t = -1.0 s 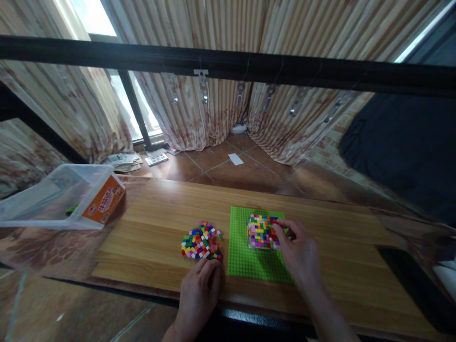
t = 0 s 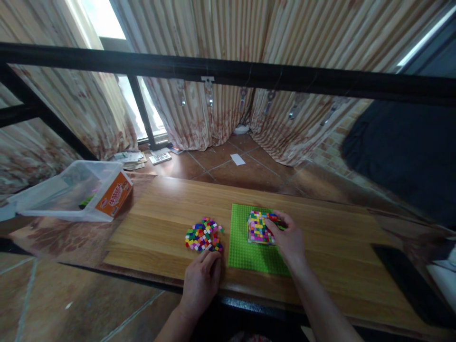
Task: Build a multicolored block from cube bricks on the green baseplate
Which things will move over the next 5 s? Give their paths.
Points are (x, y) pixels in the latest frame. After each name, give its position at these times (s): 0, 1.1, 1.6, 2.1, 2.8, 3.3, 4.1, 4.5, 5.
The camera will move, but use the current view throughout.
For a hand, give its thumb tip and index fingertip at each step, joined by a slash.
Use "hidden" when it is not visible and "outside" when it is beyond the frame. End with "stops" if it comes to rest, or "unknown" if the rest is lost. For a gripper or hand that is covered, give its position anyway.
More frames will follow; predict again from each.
small cube brick: hidden (218, 234) (231, 242) (247, 251) (268, 225) (267, 226) hidden hidden hidden
left hand: (219, 260)/(223, 261) (218, 262)/(223, 259) (218, 268)/(219, 277) (218, 267)/(215, 278) (219, 264)/(218, 270) (219, 264)/(220, 268) (220, 263)/(221, 267) (220, 267)/(221, 269) (217, 264)/(221, 264)
right hand: (267, 219)/(272, 212) (221, 232)/(219, 237) (221, 269)/(213, 265) (252, 253)/(244, 252) (272, 227)/(267, 226) (267, 228)/(269, 225) (279, 231)/(282, 232) (248, 256)/(245, 250) (224, 252)/(217, 255)

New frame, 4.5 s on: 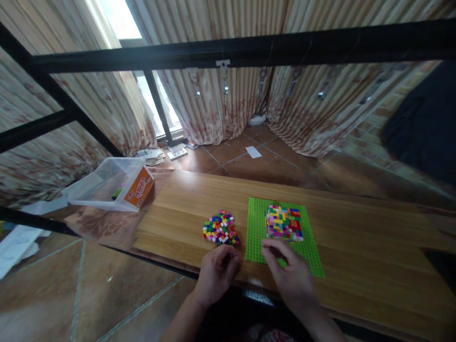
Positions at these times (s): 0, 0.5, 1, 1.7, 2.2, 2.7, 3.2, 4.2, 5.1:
small cube brick: hidden hidden hidden (222, 219) (274, 232) (290, 218) (290, 217) hidden hidden
left hand: (237, 258)/(238, 260) (234, 255)/(238, 255) (234, 254)/(237, 248) (212, 249)/(216, 242) (207, 224)/(205, 216) (216, 219)/(218, 209) (216, 219)/(218, 209) (209, 215)/(213, 209) (205, 214)/(208, 206)
right hand: (267, 249)/(263, 244) (240, 244)/(234, 247) (241, 241)/(236, 244) (224, 219)/(220, 219) (276, 235)/(273, 233) (294, 220)/(291, 219) (291, 219)/(292, 215) (316, 225)/(314, 223) (232, 226)/(228, 228)

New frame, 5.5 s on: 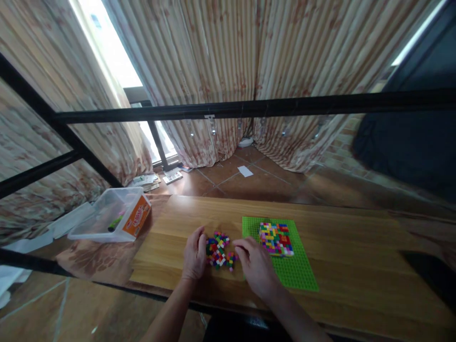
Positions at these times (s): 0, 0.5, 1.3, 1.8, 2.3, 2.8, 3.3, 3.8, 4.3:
red cube brick: (233, 245) (291, 235) (287, 231) (283, 230) (284, 230) hidden hidden hidden hidden
purple cube brick: hidden hidden hidden hidden (239, 256) (239, 256) (236, 255) (289, 241) (282, 236)
right hand: (239, 247)/(231, 247) (293, 237)/(287, 236) (289, 233)/(284, 228) (284, 229)/(284, 226) (285, 231)/(285, 226) (250, 258)/(243, 256) (239, 257)/(236, 263) (291, 243)/(286, 243) (285, 237)/(280, 237)

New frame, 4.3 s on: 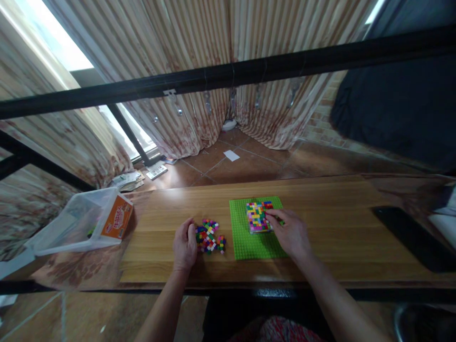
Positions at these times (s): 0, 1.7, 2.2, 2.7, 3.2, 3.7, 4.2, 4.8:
pink cube brick: hidden (224, 252) (222, 254) (226, 256) (272, 217) (269, 216) stops
right hand: (268, 215)/(264, 215) (278, 217)/(277, 210) (223, 258)/(222, 259) (228, 256)/(225, 261) (274, 216)/(273, 218) (270, 215)/(269, 216) (272, 211)/(278, 206) (270, 212)/(272, 206)

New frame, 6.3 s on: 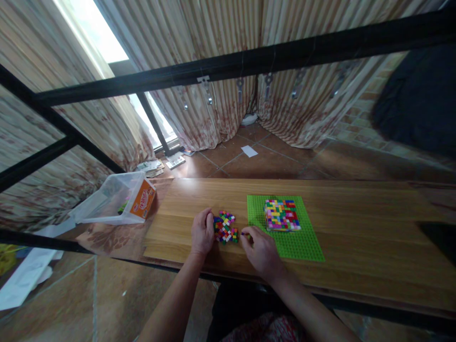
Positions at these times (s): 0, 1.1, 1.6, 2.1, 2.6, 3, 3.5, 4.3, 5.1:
dark red cube brick: (242, 235) (293, 212) (295, 209) (292, 207) (291, 208) hidden hidden hidden hidden
white cube brick: hidden hidden hidden hidden hidden hidden hidden (295, 223) (297, 212)
right hand: (244, 235)/(240, 239) (295, 211)/(291, 212) (297, 211)/(293, 208) (294, 206)/(293, 204) (291, 207)/(292, 205) (317, 204)/(313, 204) (240, 246)/(236, 242) (299, 226)/(296, 224) (298, 212)/(294, 210)

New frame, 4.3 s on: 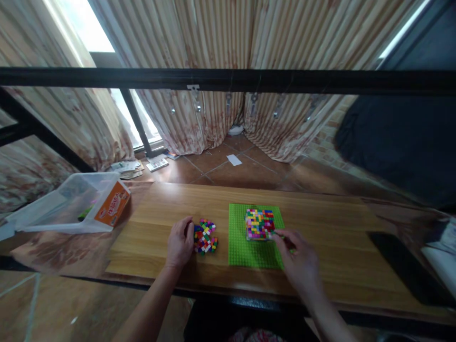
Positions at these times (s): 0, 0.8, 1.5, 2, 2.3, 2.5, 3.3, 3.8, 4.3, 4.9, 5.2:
white cube brick: (272, 234) (275, 223) (275, 220) (274, 220) (275, 221) hidden hidden hidden hidden hidden hidden
green cube brick: hidden hidden hidden hidden hidden hidden (212, 251) (268, 234) (271, 223) (276, 220) (272, 221)
right hand: (276, 237)/(273, 235) (276, 223)/(272, 221) (275, 218)/(271, 219) (274, 218)/(271, 218) (277, 219)/(272, 218) (283, 220)/(278, 218) (215, 254)/(211, 257) (271, 238)/(268, 236) (273, 227)/(269, 224) (278, 223)/(277, 218) (272, 221)/(273, 215)

